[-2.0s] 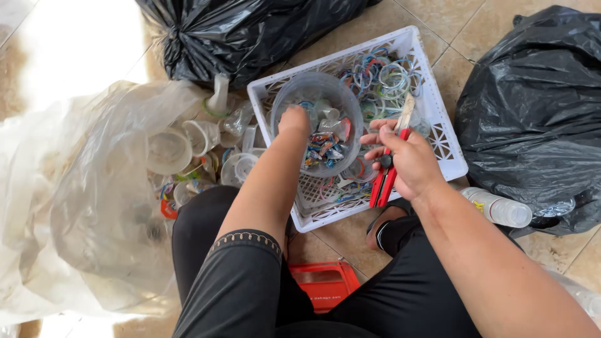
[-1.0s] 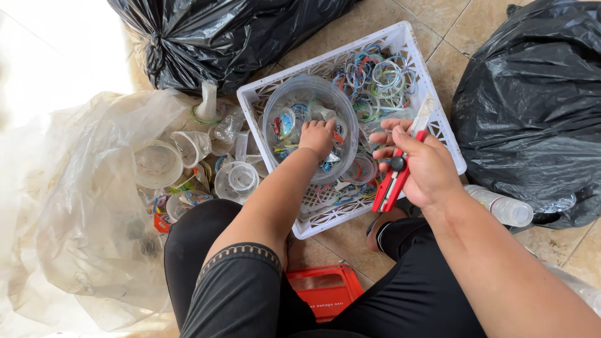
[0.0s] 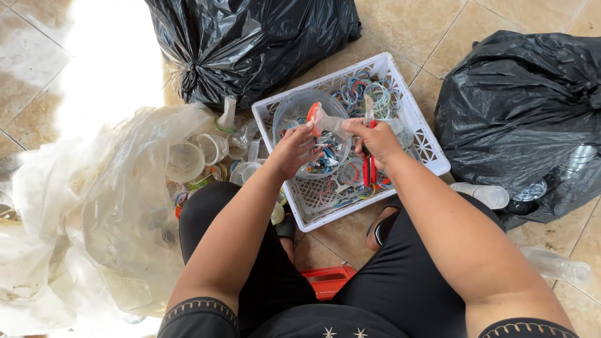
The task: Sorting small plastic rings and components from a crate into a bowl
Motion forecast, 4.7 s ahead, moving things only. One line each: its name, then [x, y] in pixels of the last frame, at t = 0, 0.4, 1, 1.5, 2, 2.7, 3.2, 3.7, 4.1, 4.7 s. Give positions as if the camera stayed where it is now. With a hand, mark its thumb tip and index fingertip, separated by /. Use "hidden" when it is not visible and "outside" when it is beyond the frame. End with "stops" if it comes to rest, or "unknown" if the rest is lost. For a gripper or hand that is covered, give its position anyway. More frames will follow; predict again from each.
red utility knife: [369, 150] [366, 149] [369, 148] [370, 147] [367, 149] [367, 150] [365, 158] [355, 165] [350, 167] [337, 152]
clear plastic cup with orange lid: [327, 122] [316, 122] [315, 130] [314, 132] [313, 138] [322, 121] [300, 115] [304, 118] stops
left hand: [311, 121]/[303, 125] [317, 124]/[315, 117] [318, 126]/[318, 123] [320, 128]/[315, 125] [320, 130]/[316, 125] [317, 122]/[314, 124] [327, 134]/[300, 104] [321, 139]/[306, 104] [321, 138]/[307, 97] [319, 136]/[312, 99]
right hand: [344, 125]/[348, 125] [336, 130]/[345, 131] [341, 135]/[346, 133] [341, 135]/[351, 136] [338, 142]/[345, 138] [339, 135]/[351, 123] [357, 112]/[350, 120] [338, 137]/[337, 132] [334, 148]/[332, 135] [333, 151]/[329, 136]

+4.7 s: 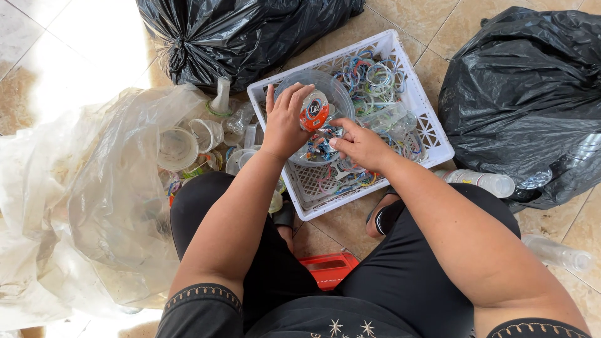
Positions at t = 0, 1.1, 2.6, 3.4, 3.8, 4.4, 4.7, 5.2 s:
left hand: [318, 125]/[312, 86] [318, 130]/[320, 91] [320, 128]/[311, 94] [321, 126]/[307, 97] [321, 128]/[313, 98] [322, 130]/[308, 100] [328, 134]/[313, 96] [330, 132]/[313, 96]

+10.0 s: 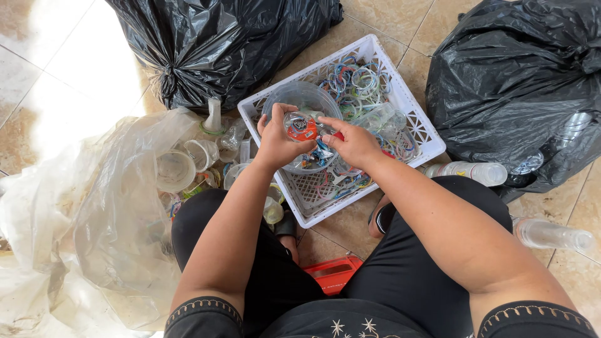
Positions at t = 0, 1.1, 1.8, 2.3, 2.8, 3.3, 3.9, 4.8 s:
left hand: [316, 143]/[293, 113] [301, 154]/[300, 117] [324, 143]/[296, 104] [310, 140]/[291, 101] [310, 138]/[289, 100] [310, 140]/[288, 103] [311, 147]/[293, 109] [310, 149]/[295, 114]
right hand: [326, 139]/[319, 121] [323, 144]/[314, 125] [327, 140]/[314, 130] [325, 146]/[325, 125] [323, 142]/[331, 133] stops

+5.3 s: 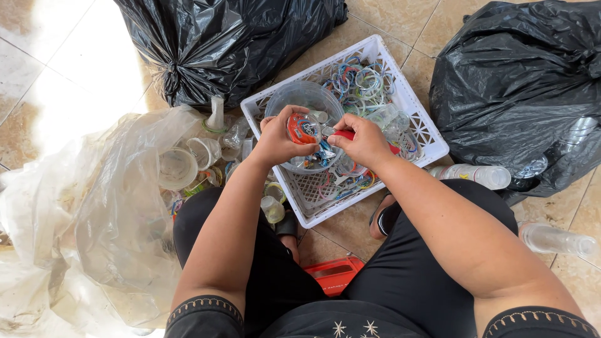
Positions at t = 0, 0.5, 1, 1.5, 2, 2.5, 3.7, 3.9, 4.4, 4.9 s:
clear plastic cup with orange lid: [303, 130] [304, 131] [306, 128] [307, 131] [308, 119] [314, 107] [305, 109] [306, 110] [307, 112] [311, 108]
left hand: [318, 150]/[305, 114] [316, 154]/[303, 119] [316, 150]/[305, 114] [312, 154]/[309, 119] [313, 130]/[303, 97] [318, 129]/[300, 100] [307, 128]/[305, 131] [308, 128]/[304, 129] [307, 129]/[305, 126] [304, 124]/[298, 123]
right hand: [328, 142]/[335, 133] [331, 143]/[336, 134] [330, 139]/[337, 129] [330, 142]/[325, 126] [332, 131]/[328, 118] [335, 135]/[329, 126] [330, 137]/[332, 120] [331, 137]/[331, 118] [333, 138]/[327, 114] [332, 140]/[322, 124]

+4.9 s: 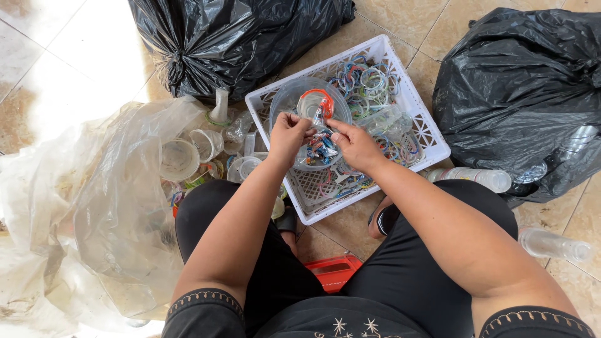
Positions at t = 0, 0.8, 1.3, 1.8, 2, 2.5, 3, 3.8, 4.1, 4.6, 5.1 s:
red utility knife: [346, 139] [360, 154] [357, 159] [345, 149] [351, 139] [341, 142] [345, 145] [349, 146] [350, 140] [362, 146] [354, 144]
clear plastic cup with orange lid: [314, 106] [282, 111] [291, 106] [316, 120] [309, 116] [317, 142] [310, 156] [312, 147] [314, 142] stops
left hand: [307, 122]/[300, 120] [269, 119]/[264, 113] [279, 120]/[272, 113] [302, 129]/[298, 121] [294, 124]/[291, 117] [298, 133]/[299, 126] [302, 133]/[301, 130] [318, 128]/[312, 127] [320, 125]/[314, 123] [306, 116]/[301, 119] [308, 120]/[305, 121]
right hand: [334, 138]/[325, 123] [349, 129]/[340, 116] [340, 141]/[337, 128] [334, 156]/[338, 132] [343, 145]/[342, 128] [331, 148]/[323, 115] [330, 146]/[318, 133] [337, 131]/[328, 122] [340, 125]/[333, 115] [342, 124]/[336, 105] [338, 126]/[327, 113]

